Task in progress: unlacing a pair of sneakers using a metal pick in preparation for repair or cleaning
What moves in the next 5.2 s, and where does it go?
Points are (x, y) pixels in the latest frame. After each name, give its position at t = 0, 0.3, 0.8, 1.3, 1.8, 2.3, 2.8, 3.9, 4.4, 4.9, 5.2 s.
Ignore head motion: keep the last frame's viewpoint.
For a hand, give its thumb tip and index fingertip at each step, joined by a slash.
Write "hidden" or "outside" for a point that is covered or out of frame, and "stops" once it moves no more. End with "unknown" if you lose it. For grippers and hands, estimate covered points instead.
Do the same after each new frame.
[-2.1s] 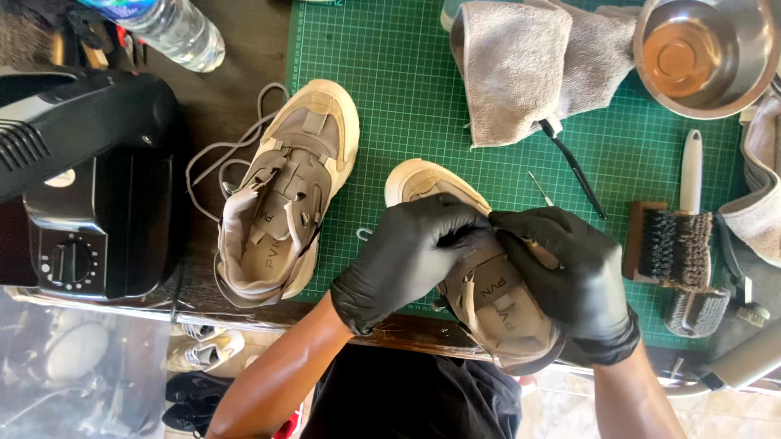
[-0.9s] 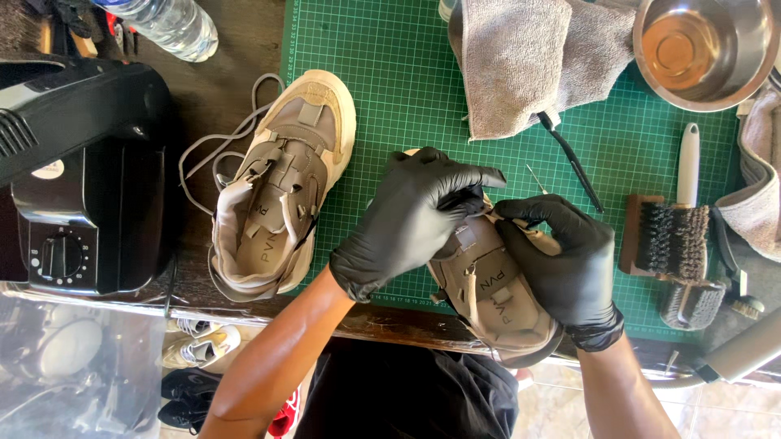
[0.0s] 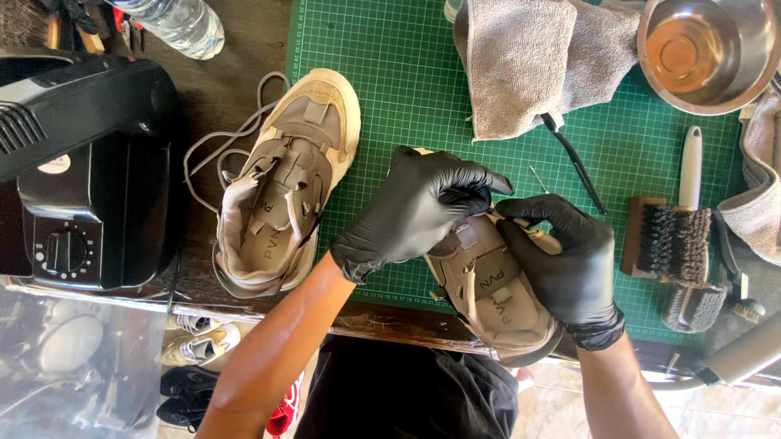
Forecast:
grey shoelace: (488, 213) (486, 215) (480, 217) (485, 218) (491, 218) (490, 220) (494, 219) (501, 230) (585, 254) (601, 243) (524, 232)
left hand: (486, 201)/(508, 189) (486, 203)/(505, 187) (484, 211)/(506, 187) (490, 210)/(508, 178) (484, 216)/(510, 191) (486, 217)/(511, 189) (488, 217)/(514, 189) (495, 228)/(496, 222) (483, 224)/(487, 205) (497, 236)/(492, 204) (501, 335)/(434, 218)
right hand: (491, 235)/(506, 204) (484, 232)/(502, 198) (485, 244)/(508, 207) (499, 220)/(507, 215) (498, 220)/(508, 213) (502, 220)/(508, 215) (500, 223)/(508, 215) (510, 227)/(516, 234) (637, 250)/(660, 246) (661, 234)/(676, 201) (505, 275)/(526, 204)

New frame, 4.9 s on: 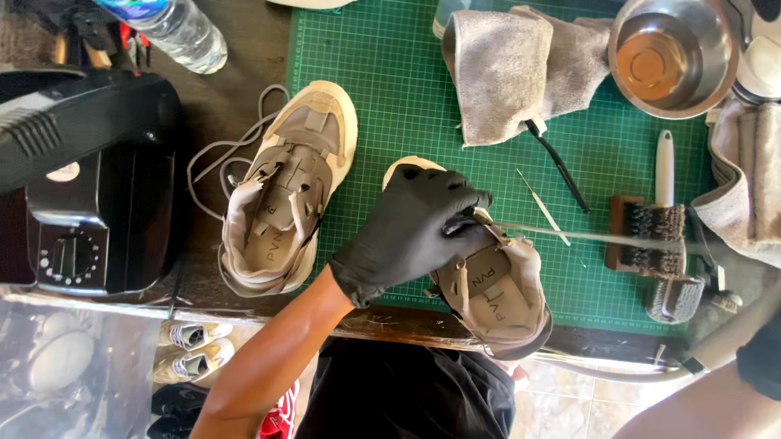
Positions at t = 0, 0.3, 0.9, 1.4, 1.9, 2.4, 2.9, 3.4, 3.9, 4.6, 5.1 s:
grey and beige sneaker: (472, 257) (465, 258) (457, 248) (463, 254) (449, 284) (463, 267) (487, 272) (482, 272) (465, 255) (459, 234) (459, 234)
grey shoelace: (586, 237) (515, 228) (512, 237) (511, 251) (519, 249) (456, 220) (457, 244) (465, 224) (447, 252) (460, 207) (529, 237)
left hand: (490, 233)/(485, 203) (497, 324)/(432, 216) (439, 239)/(445, 208) (430, 233)/(434, 198) (453, 259)/(439, 193) (442, 272)/(451, 202) (466, 296)/(444, 208) (466, 239)/(482, 182) (430, 222)/(445, 164) (435, 224)/(460, 159) (495, 257)/(515, 177)
right hand: (638, 226)/(650, 196) (499, 269)/(516, 202) (496, 239)/(505, 235) (534, 277)/(538, 276) (632, 271)/(628, 252) (500, 251)/(501, 239) (580, 257)/(573, 227) (519, 398)/(496, 347) (461, 268)/(472, 220) (484, 195)/(481, 184) (539, 234)/(543, 226)

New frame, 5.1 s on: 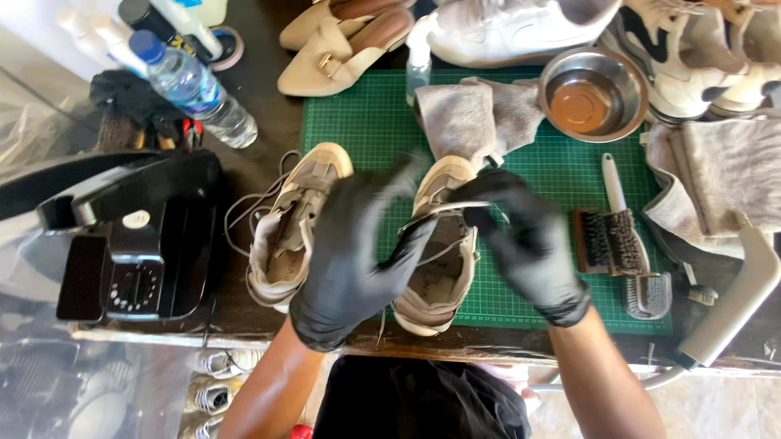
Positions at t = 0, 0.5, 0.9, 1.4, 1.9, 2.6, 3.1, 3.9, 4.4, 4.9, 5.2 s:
grey and beige sneaker: (439, 246) (439, 246) (439, 246) (439, 246) (441, 236) (440, 253) (440, 260) (444, 268) (443, 266) (444, 264) (445, 256)
grey shoelace: (451, 207) (491, 221) (465, 218) (507, 217) (460, 226) (475, 211) (470, 221) (461, 234) (461, 229) (451, 222) (453, 203)
left hand: (426, 219)/(420, 158) (406, 263)/(411, 218) (376, 210)/(396, 179) (481, 201)/(487, 194) (476, 268)/(462, 221) (434, 287)/(436, 264) (438, 281)/(439, 253) (423, 247)/(426, 236) (415, 254)/(429, 242) (430, 259)/(434, 256) (434, 261)/(431, 221)
right hand: (468, 212)/(466, 204) (561, 248)/(543, 228) (557, 228)/(552, 213) (546, 264)/(541, 245) (527, 240)/(510, 225) (529, 233)/(513, 235) (483, 289)/(485, 251) (460, 288)/(462, 264) (451, 291)/(458, 266) (455, 261)/(454, 229) (475, 247)/(475, 236)

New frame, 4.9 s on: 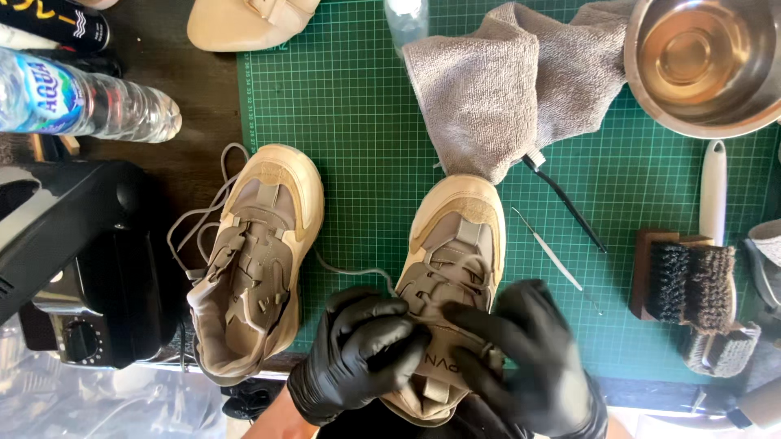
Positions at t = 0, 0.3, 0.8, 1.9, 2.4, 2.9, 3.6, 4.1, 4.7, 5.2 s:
grey shoelace: (454, 276) (454, 275) (455, 282) (452, 267) (454, 265) (460, 283) (445, 286) (468, 275) (472, 292) (474, 329)
left hand: (422, 333)/(426, 339) (423, 365)/(419, 314) (417, 351)/(415, 327) (399, 330)/(414, 326) (406, 327)/(415, 323) (416, 338)/(416, 318) (424, 362)/(426, 357) (422, 355)/(423, 351) (425, 397)/(419, 351) outside
right hand: (454, 348)/(455, 309) (485, 336)/(485, 326) (468, 328)/(460, 307) (462, 298)/(462, 280) (466, 299)/(467, 278) (461, 347)/(468, 338) (464, 333)/(472, 302) (579, 301)/(581, 358) (539, 331)/(528, 328) outside

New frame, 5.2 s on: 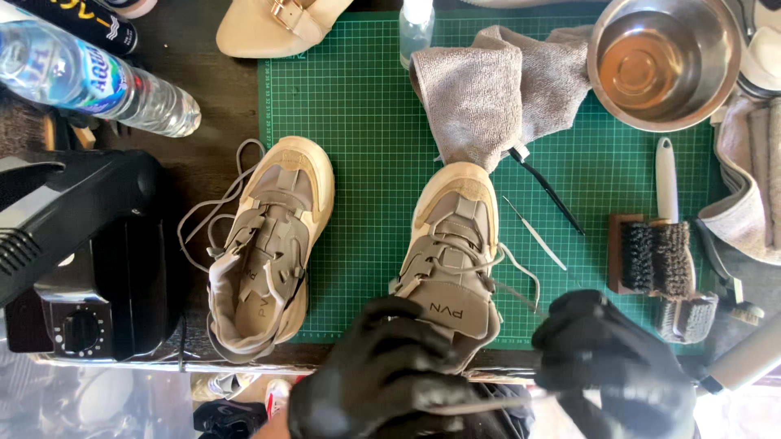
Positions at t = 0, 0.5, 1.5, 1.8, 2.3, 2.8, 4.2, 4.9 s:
grey and beige sneaker: (448, 273) (448, 273) (447, 270) (448, 269) (440, 255) (447, 286) (455, 270) (455, 270)
grey shoelace: (488, 271) (481, 264) (465, 265) (468, 264) (486, 254) (366, 268) (526, 306) (509, 267)
left hand: (458, 421)/(472, 386) (477, 414)/(477, 390) (441, 302)/(443, 302) (438, 308)/(442, 297) (468, 360)/(474, 279) (241, 272)/(254, 266) (511, 308)/(518, 294) (485, 233)/(487, 195)
right hand: (546, 376)/(541, 384) (525, 318)/(498, 312) (491, 301)/(485, 285) (494, 291)/(488, 282) (508, 315)/(507, 302) (499, 274)/(486, 243) (554, 324)/(542, 299) (541, 338)/(535, 334)

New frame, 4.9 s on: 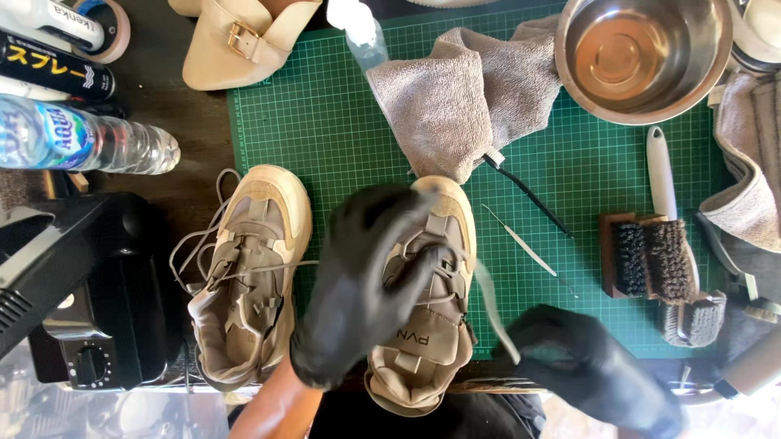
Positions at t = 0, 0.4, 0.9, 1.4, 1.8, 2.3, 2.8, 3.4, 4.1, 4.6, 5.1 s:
grey shoelace: (483, 283) (492, 232) (490, 231) (487, 231) (487, 229) (487, 227) (486, 225) (478, 220) (481, 243) (473, 273) (499, 324)
left hand: (440, 259)/(437, 221) (488, 352)/(463, 300) (452, 335)/(448, 306) (450, 334)/(460, 306) (457, 330)/(459, 309) (456, 325)/(466, 314) (453, 325)/(465, 312) (457, 329)/(453, 322) (456, 329)/(452, 310) (441, 332)/(430, 282) (420, 327)/(421, 282)
right hand: (517, 357)/(512, 352) (482, 291)/(483, 282) (465, 286)/(470, 276) (461, 289)/(458, 275) (462, 283)/(463, 276) (464, 280)/(470, 277) (462, 275)/(465, 270) (461, 284)/(459, 273) (486, 304)/(482, 289) (478, 345)/(472, 345) (562, 363)/(560, 312)

